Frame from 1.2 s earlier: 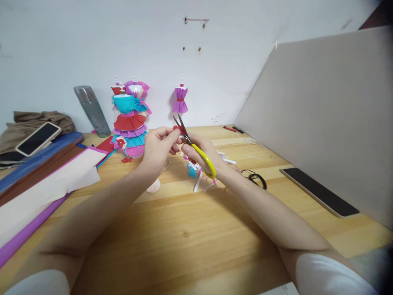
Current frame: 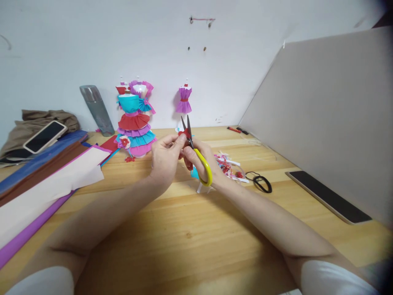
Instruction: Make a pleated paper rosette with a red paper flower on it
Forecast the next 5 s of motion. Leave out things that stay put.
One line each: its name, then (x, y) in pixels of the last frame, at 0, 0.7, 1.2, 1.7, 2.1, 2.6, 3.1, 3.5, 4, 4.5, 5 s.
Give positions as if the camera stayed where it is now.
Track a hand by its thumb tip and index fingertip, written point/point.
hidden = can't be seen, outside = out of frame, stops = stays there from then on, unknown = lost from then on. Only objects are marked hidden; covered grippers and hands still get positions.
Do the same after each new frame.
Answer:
scissors with red and yellow handles: (192, 147) (192, 149) (194, 145) (192, 146) (192, 147) (192, 147) (193, 147) (192, 147) (193, 147) (196, 147) (202, 136)
left hand: (188, 133)/(188, 142) (190, 134)/(189, 145) (186, 128)/(186, 133) (189, 133)/(184, 137) (188, 132)/(183, 137) (186, 133)/(184, 138) (187, 132)/(184, 138) (186, 133)/(183, 138) (184, 132)/(179, 137) (183, 134)/(175, 138) (189, 138)/(181, 142)
right hand: (179, 149)/(180, 154) (183, 149)/(180, 155) (186, 144)/(180, 150) (182, 146)/(183, 155) (183, 147)/(185, 156) (184, 147)/(184, 156) (184, 147)/(183, 156) (185, 147)/(182, 156) (187, 148)/(181, 155) (188, 148)/(187, 157) (185, 147)/(185, 133)

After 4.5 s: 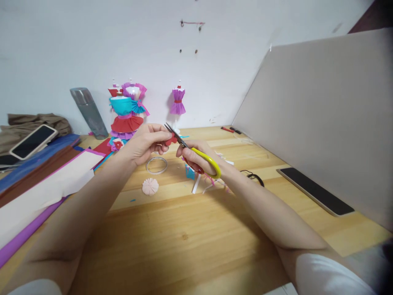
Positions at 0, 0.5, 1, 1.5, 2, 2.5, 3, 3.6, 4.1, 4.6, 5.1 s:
scissors with red and yellow handles: (189, 148) (194, 137) (195, 137) (200, 133) (203, 133) (196, 135) (196, 136) (189, 149) stops
small red paper flower: (171, 139) (177, 143) (180, 146) (181, 142) (182, 142) (181, 142) (177, 135) (166, 132) (167, 134) stops
left hand: (175, 136)/(167, 140) (181, 140)/(174, 144) (186, 145)/(177, 149) (183, 130)/(180, 144) (184, 146)/(178, 149) (182, 145)/(178, 149) (180, 141)/(173, 144) (169, 135)/(164, 141) (169, 138)/(166, 142) stops
right hand: (180, 149)/(181, 159) (178, 148)/(178, 134) (181, 146)/(178, 135) (183, 142)/(186, 130) (189, 138)/(189, 129) (183, 144)/(183, 134) (185, 138)/(181, 137) (179, 154)/(178, 159) (177, 156)/(181, 162) stops

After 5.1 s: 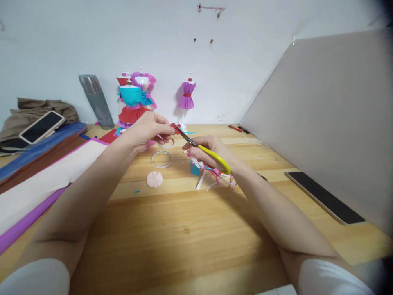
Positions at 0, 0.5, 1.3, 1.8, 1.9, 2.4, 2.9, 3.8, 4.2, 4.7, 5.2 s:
scissors with red and yellow handles: (198, 146) (199, 144) (203, 140) (202, 139) (202, 140) (203, 139) (203, 138) (214, 127) (216, 126) (219, 124) (216, 126)
small red paper flower: (176, 129) (176, 126) (180, 123) (181, 123) (181, 123) (181, 122) (183, 122) (193, 138) stops
left hand: (175, 133)/(172, 135) (178, 129)/(175, 134) (186, 126)/(182, 131) (186, 125)/(183, 130) (186, 126)/(183, 130) (186, 124)/(182, 128) (187, 126)/(183, 130) (197, 141)/(193, 145) (198, 142)/(193, 146) (198, 141)/(195, 144) (195, 140)/(192, 145)
right hand: (184, 149)/(189, 158) (187, 146)/(190, 156) (190, 142)/(194, 152) (190, 141)/(194, 151) (190, 141)/(194, 151) (193, 141)/(190, 148) (195, 140)/(190, 146) (195, 135)/(195, 123) (195, 135)/(199, 122) (201, 133)/(202, 120) (197, 135)/(199, 126)

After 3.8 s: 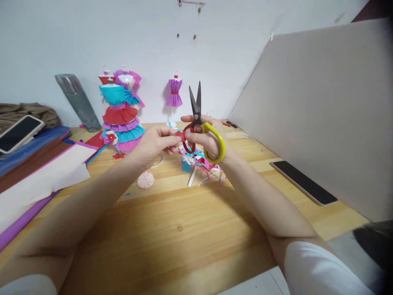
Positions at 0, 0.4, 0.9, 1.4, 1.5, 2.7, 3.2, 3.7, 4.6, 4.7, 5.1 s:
scissors with red and yellow handles: (199, 125) (201, 123) (204, 120) (200, 123) (198, 125) (195, 128) (177, 190) (173, 197) (163, 211) stops
small red paper flower: (179, 136) (181, 137) (181, 135) (179, 135) (179, 136) (176, 138) (170, 134) (171, 141) (161, 164) (161, 164) (159, 162)
left hand: (184, 139)/(180, 143) (184, 140)/(180, 144) (185, 139)/(183, 142) (182, 139)/(179, 143) (181, 139)/(179, 144) (180, 136)/(173, 142) (174, 130)/(166, 140) (175, 137)/(169, 146) (161, 162)/(157, 169) (161, 160)/(158, 168) (158, 156)/(157, 168)
right hand: (180, 133)/(181, 121) (181, 134)/(185, 120) (187, 131)/(188, 118) (183, 133)/(186, 124) (181, 138)/(183, 123) (179, 130)/(180, 134) (177, 208)/(177, 195) unknown

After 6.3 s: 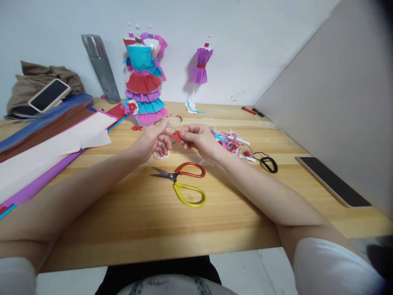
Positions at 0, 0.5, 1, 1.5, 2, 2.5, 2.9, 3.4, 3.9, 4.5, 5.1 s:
small red paper flower: (176, 136) (176, 137) (176, 136) (176, 137) (176, 137) (174, 137) (175, 138) (175, 139) (165, 149) (160, 153) (160, 154)
left hand: (170, 121)/(173, 139) (174, 138)/(171, 144) (173, 130)/(173, 141) (176, 137)/(173, 144) (176, 131)/(173, 145) (174, 131)/(173, 143) (175, 139)/(173, 145) (174, 138)/(171, 147) (167, 147)/(160, 148) (161, 153)/(156, 153) (160, 151)/(155, 153)
right hand: (176, 134)/(180, 138) (176, 134)/(179, 139) (176, 137)/(181, 138) (175, 137)/(179, 139) (175, 137)/(179, 139) (175, 138)/(179, 140) (174, 137)/(179, 140) (174, 140)/(178, 141) (168, 148)/(169, 148) (167, 153)/(167, 154) (166, 152)/(167, 153)

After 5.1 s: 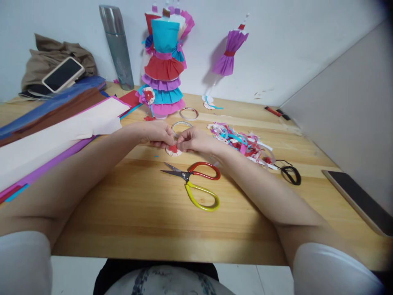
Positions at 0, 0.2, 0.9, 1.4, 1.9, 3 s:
small red paper flower: (173, 148) (172, 148) (176, 139) (181, 128) stops
left hand: (173, 146)/(169, 147) (172, 149)/(168, 149) (176, 140)/(167, 142) (181, 136)/(176, 136) (181, 135)/(176, 136) (179, 130)/(172, 132)
right hand: (180, 147)/(181, 148) (179, 148)/(180, 149) (180, 140)/(183, 142) (181, 133)/(185, 134) stops

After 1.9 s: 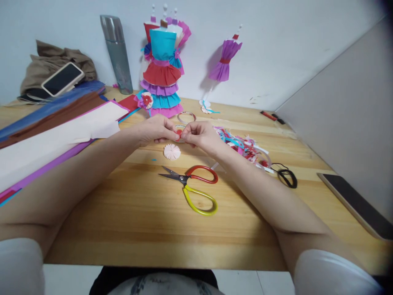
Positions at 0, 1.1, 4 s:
right hand: (179, 138)/(183, 138) (178, 137)/(184, 139) (182, 130)/(186, 133)

